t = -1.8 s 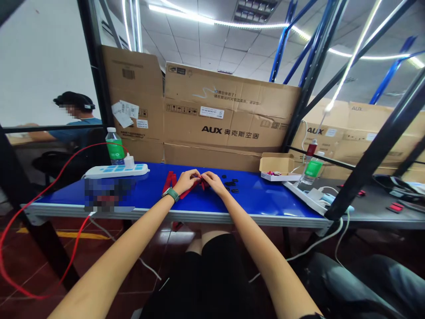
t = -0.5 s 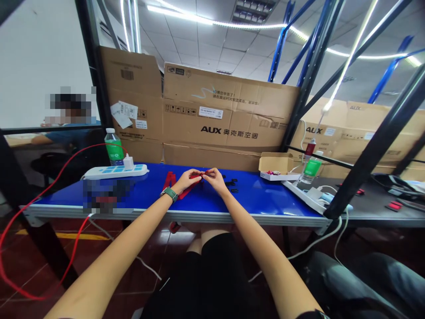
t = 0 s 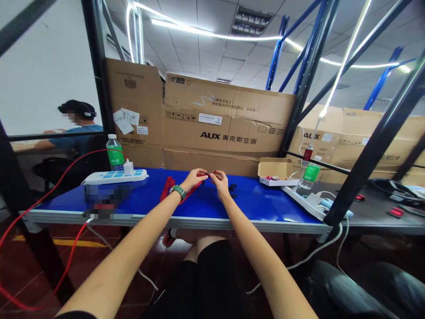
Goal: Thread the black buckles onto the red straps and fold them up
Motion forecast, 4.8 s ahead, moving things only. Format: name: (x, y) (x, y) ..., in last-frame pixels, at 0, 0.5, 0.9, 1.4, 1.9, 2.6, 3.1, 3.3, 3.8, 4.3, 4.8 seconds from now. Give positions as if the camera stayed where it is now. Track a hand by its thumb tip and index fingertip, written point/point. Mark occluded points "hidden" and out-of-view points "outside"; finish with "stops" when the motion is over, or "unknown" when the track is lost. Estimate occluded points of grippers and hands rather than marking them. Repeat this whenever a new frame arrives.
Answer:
red strap with black buckles: (205, 175) (204, 178) (203, 179) (202, 180) (203, 184) (206, 180) (210, 182) (212, 186) (211, 179) (206, 184) (206, 181)
left hand: (208, 179)/(206, 175) (206, 181)/(206, 178) (207, 181)/(206, 177) (208, 183)/(207, 178) (206, 185)/(206, 184) (207, 180)/(205, 176) (194, 182)/(198, 179) (193, 189)/(196, 188) (195, 189)/(196, 189) (202, 188)/(204, 187) (206, 185)/(207, 181)
right hand: (211, 175)/(213, 173) (208, 178)/(206, 175) (208, 179)/(206, 178) (207, 181)/(209, 177) (207, 180)/(211, 180) (210, 177)/(213, 178) (207, 182)/(209, 180) (210, 187)/(210, 185) (213, 184)/(211, 175) (212, 182)/(205, 180) (209, 185)/(205, 179)

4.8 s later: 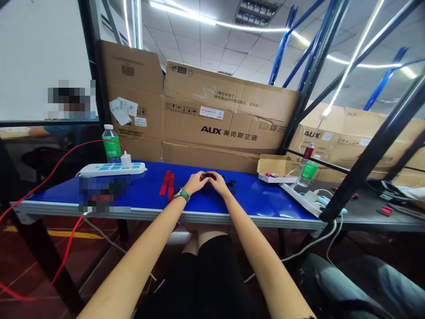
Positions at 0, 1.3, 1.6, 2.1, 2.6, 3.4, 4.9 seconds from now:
red strap: (171, 185) (209, 187) (212, 192) (212, 194) (212, 194) (200, 183) (203, 174)
black buckle: hidden hidden hidden hidden (205, 175) (193, 170) (205, 172)
left hand: (207, 179)/(207, 176) (205, 188)/(209, 189) (208, 189)/(214, 189) (206, 182)/(208, 182) (207, 179)/(208, 173) (194, 174)/(194, 171) (209, 176)/(206, 173)
right hand: (209, 179)/(206, 174) (219, 183)/(215, 178) (223, 183)/(221, 182) (222, 180)/(220, 181) (209, 174)/(208, 175) (205, 186)/(203, 183) (209, 176)/(207, 175)

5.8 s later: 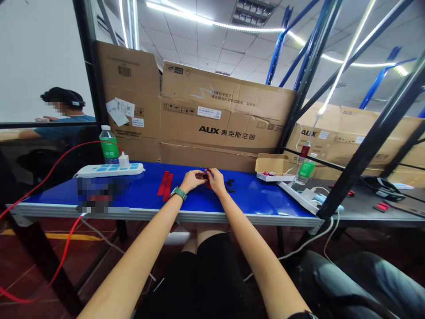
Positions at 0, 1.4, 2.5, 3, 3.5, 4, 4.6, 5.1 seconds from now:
red strap: (205, 176) (205, 175) (206, 188) (207, 187) (202, 176) stops
black buckle: hidden hidden hidden (222, 173) (212, 173) (209, 176) stops
left hand: (207, 181)/(206, 175) (202, 174)/(201, 170) (199, 178)/(201, 178) (209, 189)/(210, 186) (204, 177)/(205, 176) stops
right hand: (208, 171)/(204, 170) (201, 180)/(202, 171) (222, 176)/(221, 177) (223, 174)/(222, 172) (212, 173)/(212, 172) (210, 177)/(208, 175) (206, 176)/(208, 176) (205, 177)/(210, 177)

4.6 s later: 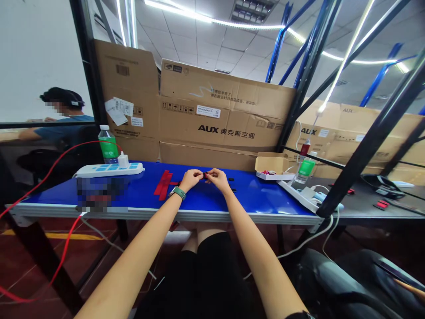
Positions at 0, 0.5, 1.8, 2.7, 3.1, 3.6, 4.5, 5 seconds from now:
red strap: (202, 175) (203, 175) (210, 182) (203, 175) (202, 174) (204, 177) (204, 175) (203, 179)
left hand: (202, 176)/(203, 177) (203, 177)/(206, 177) (205, 185)/(201, 178) (201, 172)/(202, 173) (201, 175)/(205, 173) (203, 179)/(204, 182) (202, 175)/(204, 176) (200, 175)/(203, 175)
right hand: (205, 175)/(207, 175) (205, 176)/(209, 176) (218, 175)/(218, 173) (205, 175)/(204, 172) (205, 175)/(205, 178) (207, 179)/(204, 181) (207, 175)/(205, 177) (205, 175)/(203, 175)

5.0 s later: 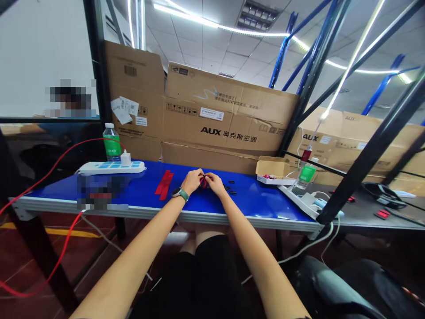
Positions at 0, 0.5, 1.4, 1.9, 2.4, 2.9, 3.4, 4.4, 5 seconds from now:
red strap: (204, 181) (208, 180) (204, 175) (203, 173) (205, 174) (206, 175) (206, 178) (207, 174) (223, 173)
left hand: (202, 176)/(205, 177) (205, 175)/(208, 177) (207, 175)/(205, 173) (206, 173)/(204, 172) (208, 175)/(205, 174) (207, 173)/(206, 174) (206, 177)/(206, 176) (209, 178)/(206, 172) (190, 179)/(185, 175)
right hand: (206, 177)/(204, 177) (211, 171)/(214, 173) (209, 173)/(207, 168) (207, 173)/(206, 172) (207, 174)/(206, 174) (208, 174)/(207, 174) (209, 174)/(210, 176) (210, 171)/(210, 172) (220, 173)/(221, 170)

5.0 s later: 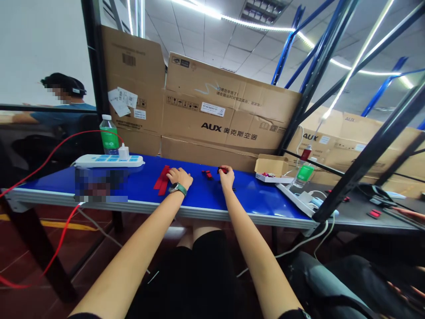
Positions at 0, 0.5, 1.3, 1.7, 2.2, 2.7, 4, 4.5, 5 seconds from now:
red strap: (223, 169) (217, 173) stops
red strap: (164, 185) (167, 186) (212, 184) (214, 186) (207, 185) (194, 179) (196, 173) stops
black buckle: hidden hidden hidden (222, 184) (201, 170) (193, 166) (191, 170) (192, 170) (196, 173)
left hand: (189, 175)/(184, 171) (191, 177)/(192, 175) (205, 185)/(207, 184) (207, 185)/(209, 185) (204, 173)/(204, 171) (193, 166)/(198, 166) (193, 170)/(192, 170) (192, 170)/(192, 169) (195, 172)/(195, 172)
right hand: (220, 170)/(221, 167) (217, 175)/(217, 174) (229, 180)/(226, 176) (221, 183)/(222, 182) (207, 168)/(205, 168) (197, 181)/(196, 179) (200, 173)/(201, 178) (200, 173)/(201, 178) (197, 175)/(196, 171)

